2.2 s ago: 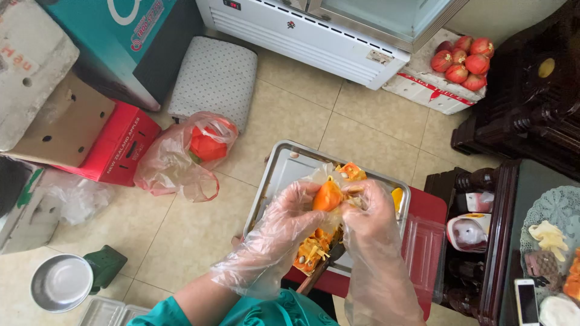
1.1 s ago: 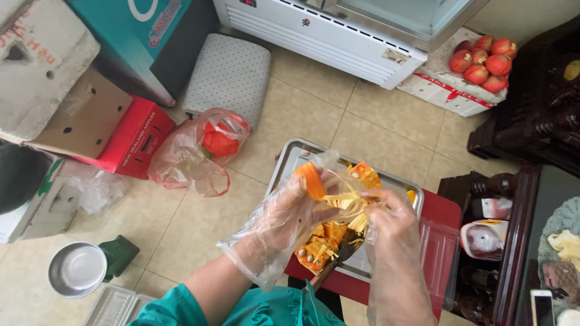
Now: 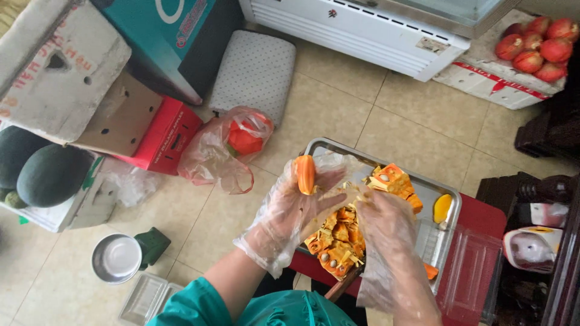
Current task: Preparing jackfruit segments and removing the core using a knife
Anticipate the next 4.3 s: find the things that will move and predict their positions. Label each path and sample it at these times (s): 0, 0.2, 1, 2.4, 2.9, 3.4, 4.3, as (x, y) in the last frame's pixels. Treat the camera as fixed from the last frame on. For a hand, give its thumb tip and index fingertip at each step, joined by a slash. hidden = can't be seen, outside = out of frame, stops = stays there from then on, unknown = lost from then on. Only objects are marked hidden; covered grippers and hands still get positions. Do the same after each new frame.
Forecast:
small orange jackfruit pod: (305, 174) (301, 171) (338, 186) (344, 191) (318, 176) (319, 170) (335, 193)
left hand: (297, 165)/(318, 171) (294, 164)/(316, 169) (331, 182)/(348, 186) (349, 189)/(357, 169) (311, 167)/(342, 169) (320, 170)/(329, 165) (347, 213)/(346, 184)
right hand: (372, 213)/(367, 213) (348, 206)/(354, 191) (345, 209)/(347, 212) (347, 208)/(351, 201) (365, 209)/(372, 200) (352, 199)/(362, 209) (354, 236)/(366, 230)

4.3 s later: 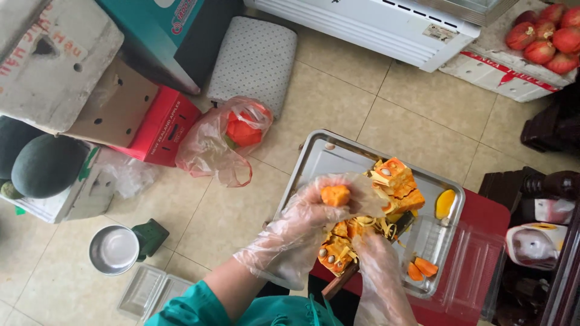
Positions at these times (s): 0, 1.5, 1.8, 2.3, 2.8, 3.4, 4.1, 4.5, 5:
small orange jackfruit pod: (335, 195) (339, 200) (343, 202) (353, 208) (349, 205) (344, 199) (345, 216) (331, 208) (363, 228)
wooden-handled cleaver knife: (346, 274) (386, 248) (399, 258) (364, 258) (356, 255) (356, 241) (401, 242) (397, 256) (392, 255)
left hand: (347, 216)/(347, 185) (359, 209)/(346, 205) (350, 213)/(353, 210) (363, 206)/(356, 215) (360, 202)/(350, 211) (349, 204)/(350, 215) (362, 235)/(363, 218) (345, 230)/(349, 209) (381, 248)/(380, 236)
right hand: (354, 236)/(367, 229) (334, 296)/(346, 291) (372, 276)/(376, 277) (361, 291)/(366, 299) (353, 286)/(360, 278) (349, 274)/(359, 281) (373, 260)/(373, 261) (366, 273)/(363, 280) (360, 267)/(355, 277)

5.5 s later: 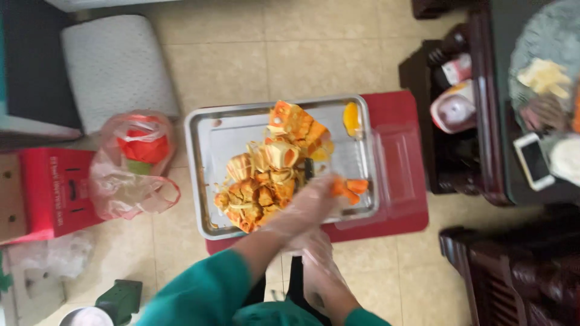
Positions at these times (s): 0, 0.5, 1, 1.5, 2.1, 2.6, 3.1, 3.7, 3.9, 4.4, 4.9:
small orange jackfruit pod: (338, 187) (347, 179) (355, 172) stops
wooden-handled cleaver knife: (307, 172) (307, 187) (316, 196) (302, 198) (278, 252) stops
fibrous yellow-orange jackfruit chunk: (282, 156) (282, 156) (282, 156) (282, 156) (275, 153) (252, 203) (193, 230) (177, 237) (176, 251) (201, 263) (190, 233)
left hand: (340, 200)/(341, 181) (358, 205)/(342, 158) (201, 212)/(188, 197) (204, 217)/(180, 204) (189, 222)/(157, 216) (228, 250)/(214, 173) (166, 291)/(187, 188) (116, 238)/(175, 217) (101, 262)/(161, 217) outside/(94, 246) (113, 254)/(190, 204)
right hand: (299, 245)/(300, 240) (311, 234)/(316, 233) (307, 214)/(317, 221) (293, 215)/(303, 227) (270, 171)/(279, 150) (262, 229)/(261, 172) (284, 189)/(253, 200) (227, 253)/(228, 203) (232, 254)/(233, 191) (221, 270)/(231, 205) (193, 240)/(204, 204)

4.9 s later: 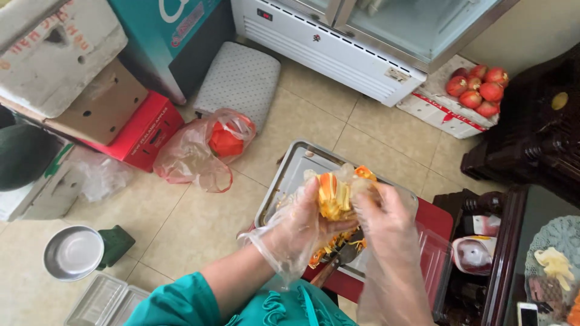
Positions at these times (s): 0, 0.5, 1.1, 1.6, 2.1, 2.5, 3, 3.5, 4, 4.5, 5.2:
fibrous yellow-orange jackfruit chunk: (336, 197) (331, 186) (333, 199) (337, 183) (342, 181) (345, 190) (343, 192) (335, 202) (339, 209) (343, 212) (344, 211)
left hand: (315, 179)/(351, 181) (342, 175)/(348, 169) (325, 184)/(349, 166) (332, 173)/(338, 163) (354, 183)/(355, 159) (356, 198)/(356, 175) (360, 186)/(360, 172) (342, 194)/(352, 170) (332, 207)/(348, 173) (347, 214)/(366, 173) (357, 223)/(359, 167)
right hand: (355, 198)/(360, 186) (340, 195)/(346, 198) (363, 202)/(362, 200) (349, 200)/(351, 191) (346, 203)/(358, 189) (354, 210)/(357, 191) (360, 214)/(355, 195) (376, 211)/(366, 194) (369, 199)/(358, 187) (358, 206)/(353, 199) (366, 218)/(362, 204)

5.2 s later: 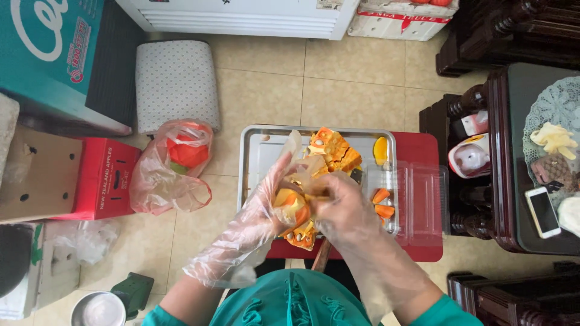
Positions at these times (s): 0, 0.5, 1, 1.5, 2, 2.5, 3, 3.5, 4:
fibrous yellow-orange jackfruit chunk: (292, 209) (303, 194) (305, 197) (295, 203) (295, 197) (299, 194) (296, 187) (300, 190) (297, 202)
left hand: (307, 219)/(292, 152) (300, 203)/(293, 159) (306, 208)/(305, 171) (294, 198)/(309, 175) (306, 200)/(300, 178) (306, 199)/(309, 173) (308, 188)/(303, 168) (313, 205)/(317, 192) (296, 218)/(312, 204)
right hand: (319, 205)/(307, 193) (328, 197)/(328, 186) (335, 201)/(340, 196) (328, 189)/(323, 187) (314, 201)/(325, 185) (325, 197)/(324, 181) (308, 193)/(313, 168) (316, 201)/(306, 176) (320, 197)/(307, 180)

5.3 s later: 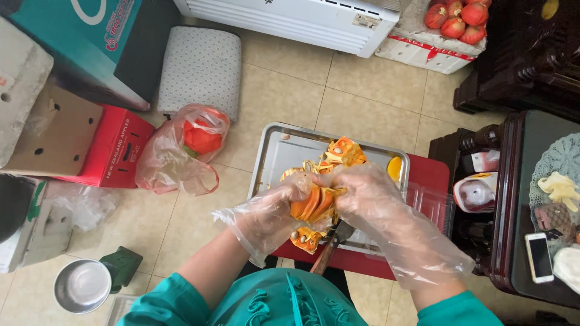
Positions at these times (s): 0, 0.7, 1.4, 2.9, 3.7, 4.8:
fibrous yellow-orange jackfruit chunk: (313, 202) (318, 197) (328, 197) (287, 173) (301, 169) (309, 197)
left hand: (307, 199)/(329, 184) (319, 176)/(314, 162) (324, 209)/(327, 172) (282, 160)/(281, 174) (315, 172)/(290, 149) (305, 203)/(309, 158)
right hand: (338, 198)/(324, 181) (350, 205)/(345, 200) (342, 212)/(331, 193) (328, 227)/(318, 222) (321, 185)/(327, 192) (353, 189)/(353, 169)

